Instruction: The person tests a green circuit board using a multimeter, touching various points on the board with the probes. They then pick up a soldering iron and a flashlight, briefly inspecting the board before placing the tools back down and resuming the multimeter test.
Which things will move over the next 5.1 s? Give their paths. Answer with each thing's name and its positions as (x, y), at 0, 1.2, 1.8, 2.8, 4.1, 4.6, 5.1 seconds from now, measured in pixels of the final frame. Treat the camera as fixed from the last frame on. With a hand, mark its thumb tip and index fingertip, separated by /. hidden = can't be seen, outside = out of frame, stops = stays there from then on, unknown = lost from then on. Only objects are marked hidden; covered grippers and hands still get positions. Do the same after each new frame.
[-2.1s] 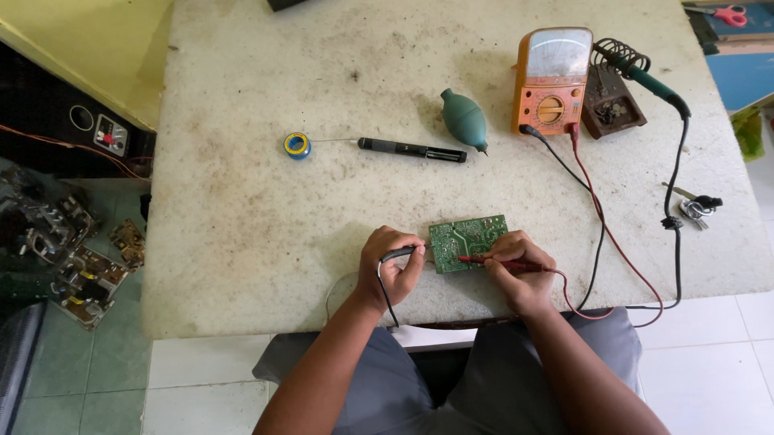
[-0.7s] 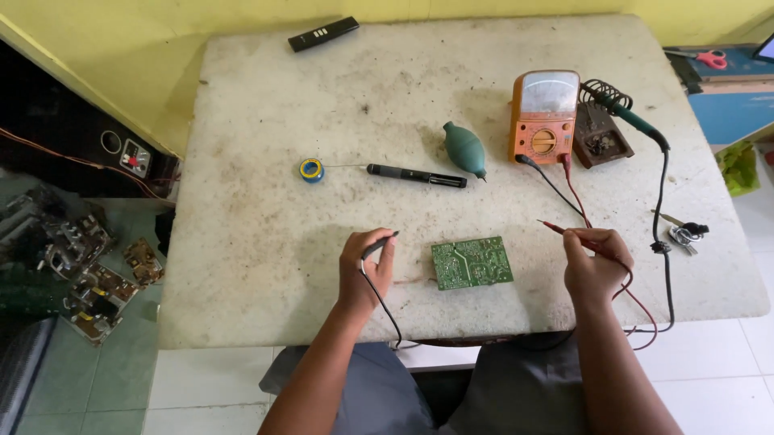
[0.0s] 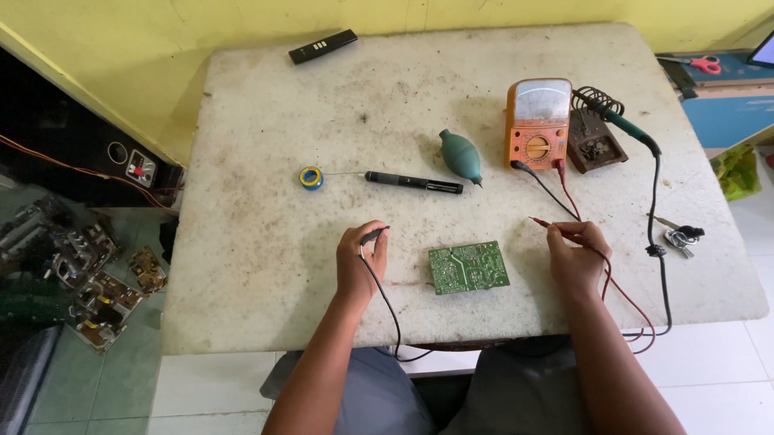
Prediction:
black pen-shaped desoldering pump: (414, 182) (414, 182) (439, 168) (414, 158) (363, 184) stops
left hand: (386, 234)/(385, 229) (368, 202)/(366, 176) (435, 182)/(437, 152) (418, 136)/(414, 147) (353, 174)/(365, 178) stops
right hand: (552, 232)/(557, 227) (535, 231)/(549, 223) (535, 229)/(548, 225) (536, 229)/(545, 227) (608, 253)/(605, 256) (602, 147)/(622, 143) (639, 113)/(628, 117)

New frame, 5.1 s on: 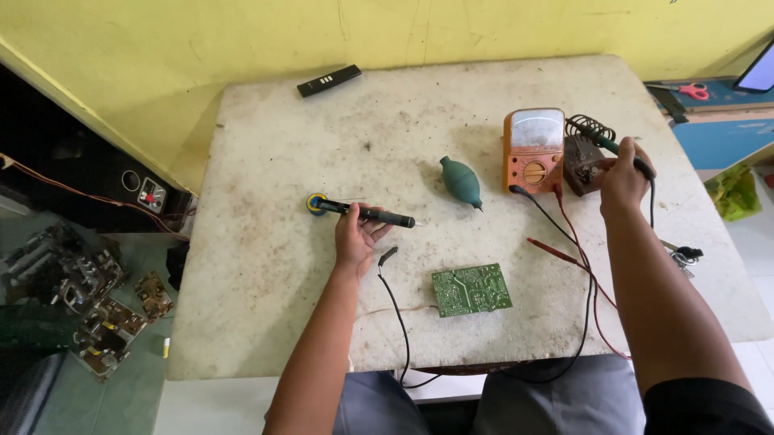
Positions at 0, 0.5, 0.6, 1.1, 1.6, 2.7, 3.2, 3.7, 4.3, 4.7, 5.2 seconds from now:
black pen-shaped desoldering pump: (366, 214) (365, 212) (366, 212) (364, 214) (364, 215) (436, 270) (439, 271) (438, 270) (357, 267) (346, 237) (363, 191)
teal-handled soldering iron: (617, 150) (646, 162) (664, 171) (630, 313) (569, 316) stops
left hand: (354, 204)/(367, 210) (354, 203)/(367, 209) (354, 203)/(367, 210) (354, 205)/(365, 211) (355, 203)/(366, 209) (445, 267)/(447, 261) (450, 269)/(450, 264) (448, 268)/(450, 265) (328, 279)/(370, 268) (318, 228)/(355, 243) (369, 184)/(373, 193)
right hand: (628, 141)/(618, 144) (671, 165)/(658, 161) (675, 175)/(673, 175) (647, 334)/(655, 323) (580, 325)/(590, 324) stops

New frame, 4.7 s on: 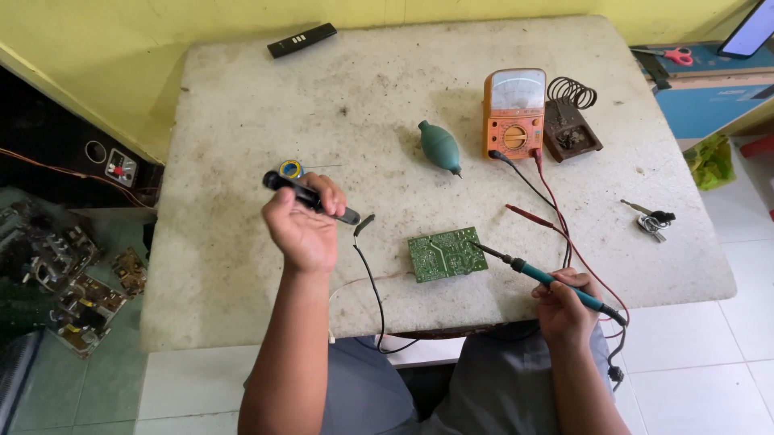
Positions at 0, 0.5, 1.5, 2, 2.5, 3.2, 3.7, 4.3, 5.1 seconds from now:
black pen-shaped desoldering pump: (312, 198) (333, 152) (330, 164) (336, 160) (336, 162) (358, 163) stops
teal-handled soldering iron: (543, 277) (544, 278) (639, 123) (607, 99) (600, 114) stops
left hand: (280, 189)/(323, 205) (339, 144)/(344, 155) (335, 158)/(336, 151) (336, 150)/(341, 149) (340, 154)/(344, 151) (355, 150)/(360, 158) (359, 152)/(345, 185) (349, 216)/(354, 204) (374, 228)/(374, 222)
right hand: (553, 285)/(564, 286) (553, 285)/(562, 285) (650, 126)/(656, 133) (611, 96)/(619, 100) (609, 114)/(608, 117) (566, 182)/(567, 177) (573, 196)/(570, 195) (514, 259)/(522, 238) (528, 214)/(537, 206)

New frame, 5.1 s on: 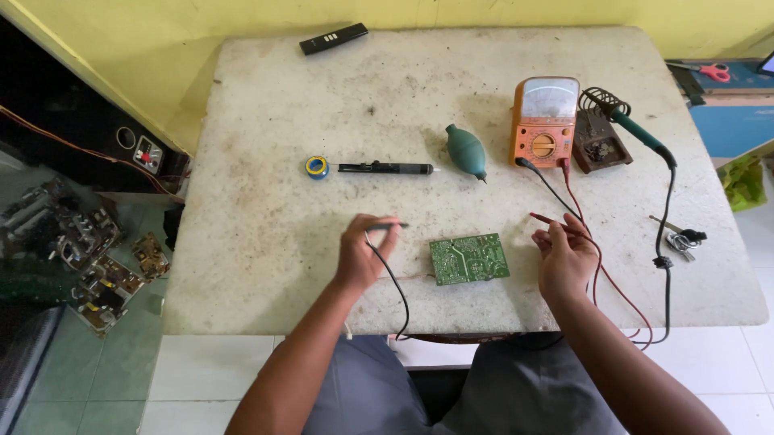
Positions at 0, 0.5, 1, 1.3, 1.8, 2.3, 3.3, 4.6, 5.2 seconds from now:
black multimeter probe: (382, 226) (416, 290) (412, 296) (413, 295) (414, 293) (413, 294) (410, 260) stops
red multimeter probe: (555, 225) (542, 228) (499, 257) (490, 263) stops
left hand: (399, 228)/(399, 222) (432, 285)/(438, 278) (427, 287)/(432, 281) (428, 286)/(434, 279) (428, 285)/(434, 277) (429, 283)/(434, 275) (424, 257)/(428, 248) stops
right hand: (554, 224)/(563, 216) (559, 230)/(558, 229) (499, 261)/(508, 259) (490, 266)/(499, 264) stops

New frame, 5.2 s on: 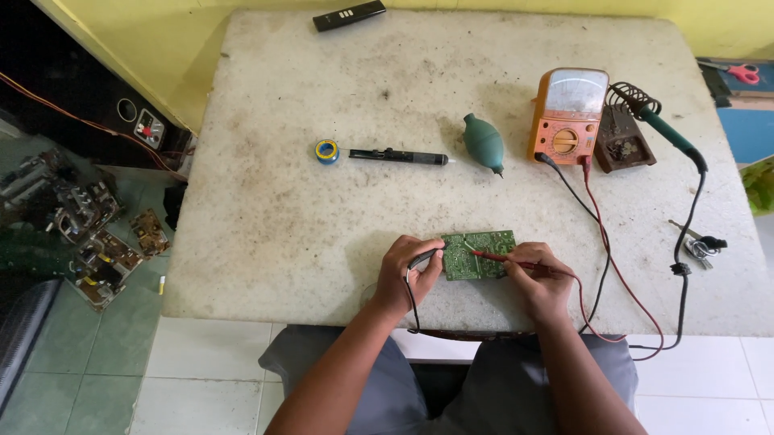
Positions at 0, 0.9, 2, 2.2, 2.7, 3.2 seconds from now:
black multimeter probe: (423, 256) (424, 257) (422, 257) (422, 258) (422, 270) (421, 272)
left hand: (439, 253)/(443, 246) (439, 254)/(444, 245) (440, 253)/(444, 244) (439, 253)/(445, 244) (442, 268)/(448, 265) (442, 270)/(448, 269)

